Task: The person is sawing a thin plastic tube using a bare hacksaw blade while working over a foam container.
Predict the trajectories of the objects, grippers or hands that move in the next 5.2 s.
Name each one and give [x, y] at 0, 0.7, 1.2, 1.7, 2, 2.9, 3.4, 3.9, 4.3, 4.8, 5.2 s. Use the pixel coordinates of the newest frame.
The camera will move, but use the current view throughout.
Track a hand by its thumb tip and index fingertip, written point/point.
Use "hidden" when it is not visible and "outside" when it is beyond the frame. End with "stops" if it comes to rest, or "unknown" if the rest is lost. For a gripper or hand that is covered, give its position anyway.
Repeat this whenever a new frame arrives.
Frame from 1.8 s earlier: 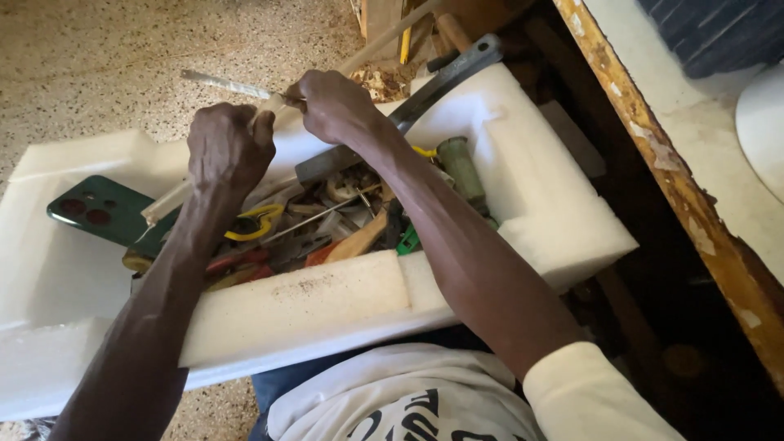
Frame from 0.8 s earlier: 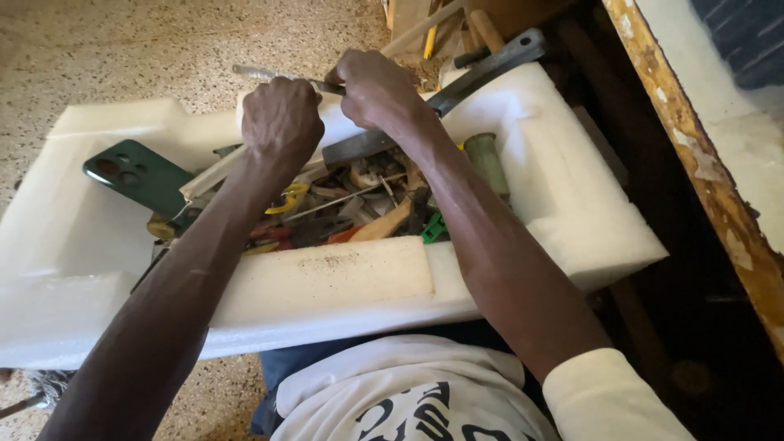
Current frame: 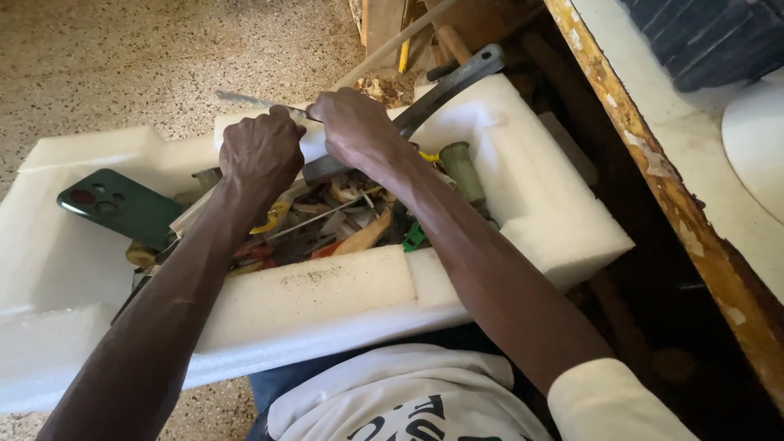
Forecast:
bare hacksaw blade: [279, 107] [291, 105] [291, 109] [284, 104] [291, 104] [325, 64] [379, 57] [361, 65] [294, 87] [314, 107] [307, 109]
long translucent plastic tube: [303, 115] [300, 115] [304, 118] [303, 118] [303, 120] [327, 107] [372, 124] [337, 151] [295, 139] [313, 118] [312, 118]
left hand: [304, 135]/[280, 139] [286, 138]/[283, 139] [286, 140]/[283, 143] [300, 132]/[284, 142] [306, 135]/[284, 144] [284, 146]/[288, 156] [359, 160]/[341, 156] [301, 205]/[291, 212] [251, 184]/[257, 162] [298, 144]/[288, 142] [299, 150]/[293, 143]
right hand: [334, 143]/[323, 128] [333, 133]/[329, 132] [333, 117]/[329, 128] [351, 128]/[317, 104] [335, 127]/[313, 130] [355, 92]/[358, 97] [410, 104]/[414, 104] [395, 107]/[396, 108] [355, 119]/[349, 124] [347, 133]/[331, 120] [352, 140]/[336, 130]

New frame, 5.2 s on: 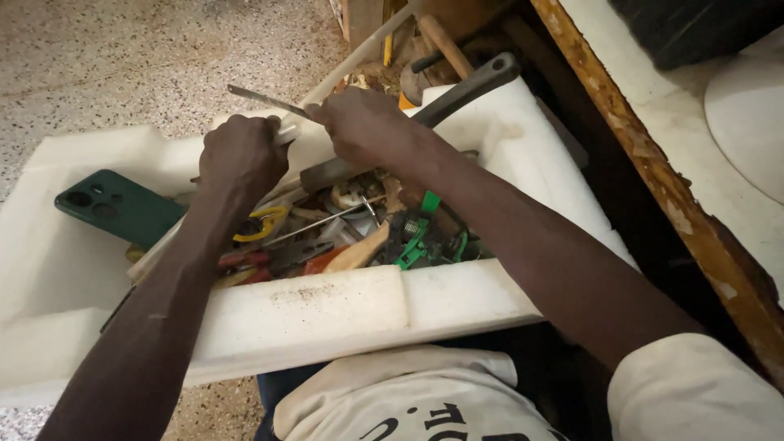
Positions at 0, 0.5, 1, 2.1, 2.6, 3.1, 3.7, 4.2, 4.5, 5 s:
bare hacksaw blade: [288, 107] [286, 112] [280, 112] [267, 107] [285, 84] [265, 109] [266, 118] [272, 128] [264, 144] [253, 152]
long translucent plastic tube: [294, 115] [292, 122] [295, 125] [278, 127] [275, 104] [279, 118] [285, 124] [287, 135] [290, 149] [288, 152]
left hand: [284, 148]/[277, 143] [283, 150]/[276, 140] [275, 149]/[275, 143] [276, 149]/[270, 131] [266, 125]/[264, 115] [272, 144]/[271, 134] [270, 150]/[270, 134] [265, 171]/[263, 156] [261, 188]/[260, 169] [268, 194]/[263, 179]
right hand: [336, 135]/[319, 126] [311, 162]/[305, 134] [310, 185]/[304, 124] [314, 135]/[298, 127] [322, 95]/[317, 99] [308, 134]/[296, 126] [308, 160]/[301, 145] [324, 168]/[311, 161] [321, 170]/[307, 169] [313, 182]/[309, 183]

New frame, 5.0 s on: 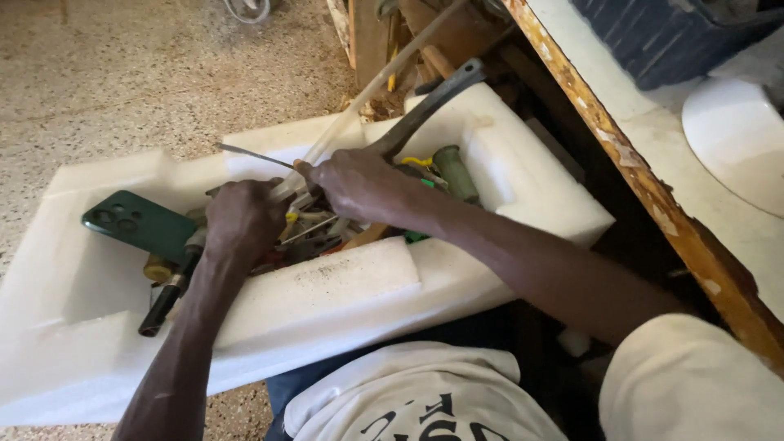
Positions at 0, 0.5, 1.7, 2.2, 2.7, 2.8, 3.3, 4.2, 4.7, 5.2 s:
bare hacksaw blade: [276, 162] [281, 168] [259, 161] [272, 163] [283, 167] [293, 173] [287, 169] [296, 170] [287, 167] [276, 172]
left hand: [283, 203]/[278, 190] [282, 200]/[275, 188] [281, 196]/[276, 197] [278, 191]/[275, 201] [282, 197]/[277, 197] [279, 196]/[276, 197] [285, 195]/[280, 203] [288, 193]/[274, 205] stops
right hand: [328, 189]/[324, 190] [331, 195]/[318, 187] [314, 191]/[299, 186] [323, 188]/[316, 191] [332, 192]/[305, 177] [349, 200]/[322, 185] [344, 195]/[323, 184] [343, 199]/[329, 192] [333, 205]/[313, 200] [314, 199]/[300, 192]

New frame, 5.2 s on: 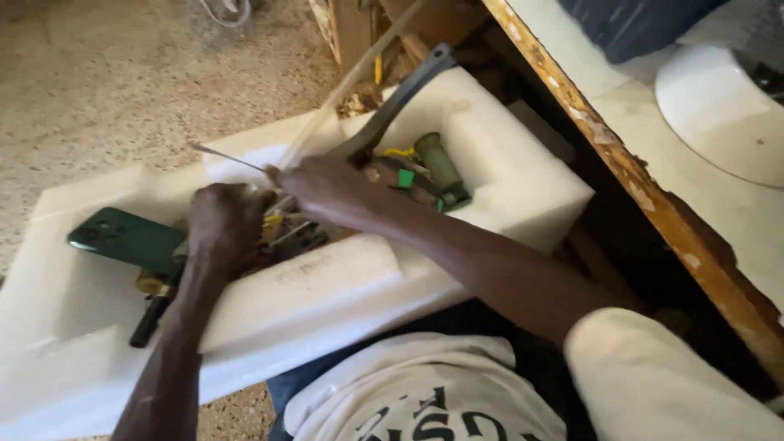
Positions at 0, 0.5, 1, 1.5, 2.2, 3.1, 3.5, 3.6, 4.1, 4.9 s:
bare hacksaw blade: [250, 165] [247, 156] [261, 156] [266, 159] [265, 166] [255, 156] [259, 156] [243, 151] [251, 154] [259, 156]
left hand: [267, 187]/[257, 204] [266, 189]/[258, 206] [271, 208]/[261, 200] [270, 187]/[257, 205] [266, 190]/[257, 203] [266, 203]/[244, 208] [268, 190]/[257, 201] [269, 192]/[257, 196] [262, 191]/[254, 181] [273, 200]/[260, 196]
right hand: [292, 190]/[278, 184] [302, 189]/[284, 182] [304, 185]/[298, 191] [311, 177]/[293, 190] [314, 192]/[294, 189] [303, 182]/[285, 183] [298, 175]/[286, 178] [289, 176]/[281, 176] [296, 180]/[292, 178] [303, 176]/[285, 171]

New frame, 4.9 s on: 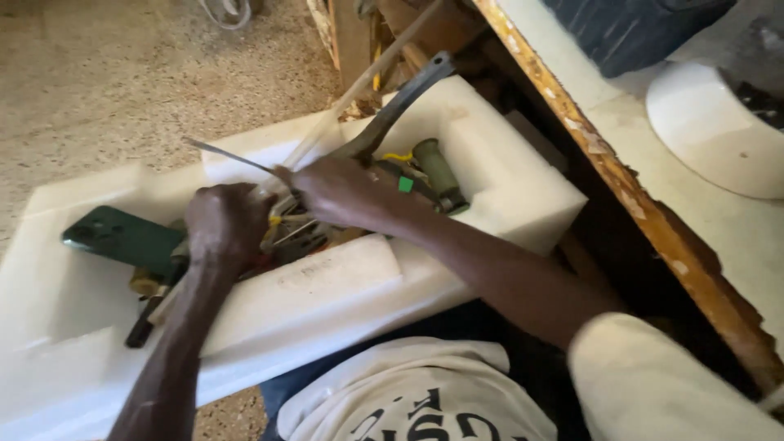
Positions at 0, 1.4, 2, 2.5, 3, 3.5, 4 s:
bare hacksaw blade: [255, 164] [186, 169] [178, 165] [170, 186] [169, 169] [146, 156] [140, 155]
long translucent plastic tube: [288, 163] [228, 171] [212, 170] [212, 183] [213, 175] [199, 158] [202, 162]
left hand: [266, 208]/[253, 204] [212, 198]/[205, 194] [163, 207]/[155, 250] [174, 230]/[167, 271] [195, 217]/[204, 218] [201, 207]/[199, 205] [247, 182]/[250, 195]
right hand: [298, 184]/[280, 180] [233, 171]/[234, 162] [218, 170]/[217, 157] [220, 181]/[224, 175] [211, 170]/[210, 168] [197, 159]/[200, 150] [200, 162]/[210, 160]

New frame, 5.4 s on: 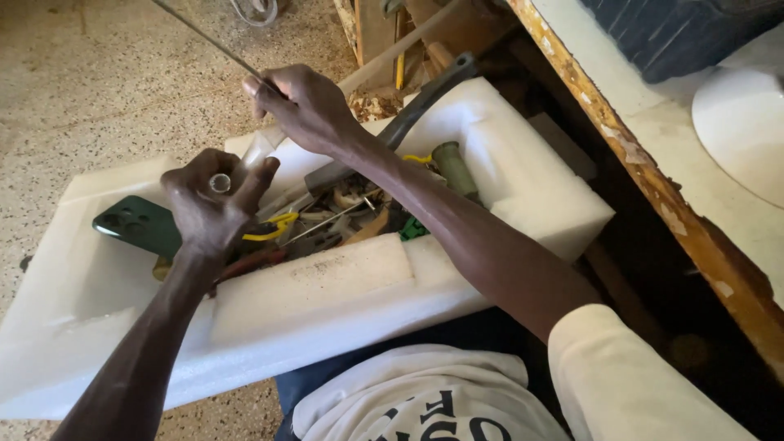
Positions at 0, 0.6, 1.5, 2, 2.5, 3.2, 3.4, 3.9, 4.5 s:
bare hacksaw blade: [233, 56] [239, 103] [274, 146] [276, 158] [263, 157] [259, 156] [248, 147] [255, 151] [262, 169]
long translucent plastic tube: [263, 143] [289, 175] [279, 156] [281, 161] [283, 158] [286, 152] [289, 147] [291, 149] [285, 160]
left hand: [272, 163]/[249, 173] [267, 192]/[266, 178] [280, 175]/[272, 173] [280, 180]/[267, 170] [278, 180]/[271, 174] [276, 182]/[275, 174] [275, 178]/[274, 175] [270, 180]/[274, 174] [273, 179]/[266, 173]
right hand: [256, 90]/[261, 121] [281, 134]/[287, 146] [315, 175]/[295, 154] [325, 180]/[304, 169] [310, 183]/[300, 175] [288, 182]/[286, 185] [277, 180]/[280, 180] [290, 178]/[283, 183] [310, 203]/[310, 204]

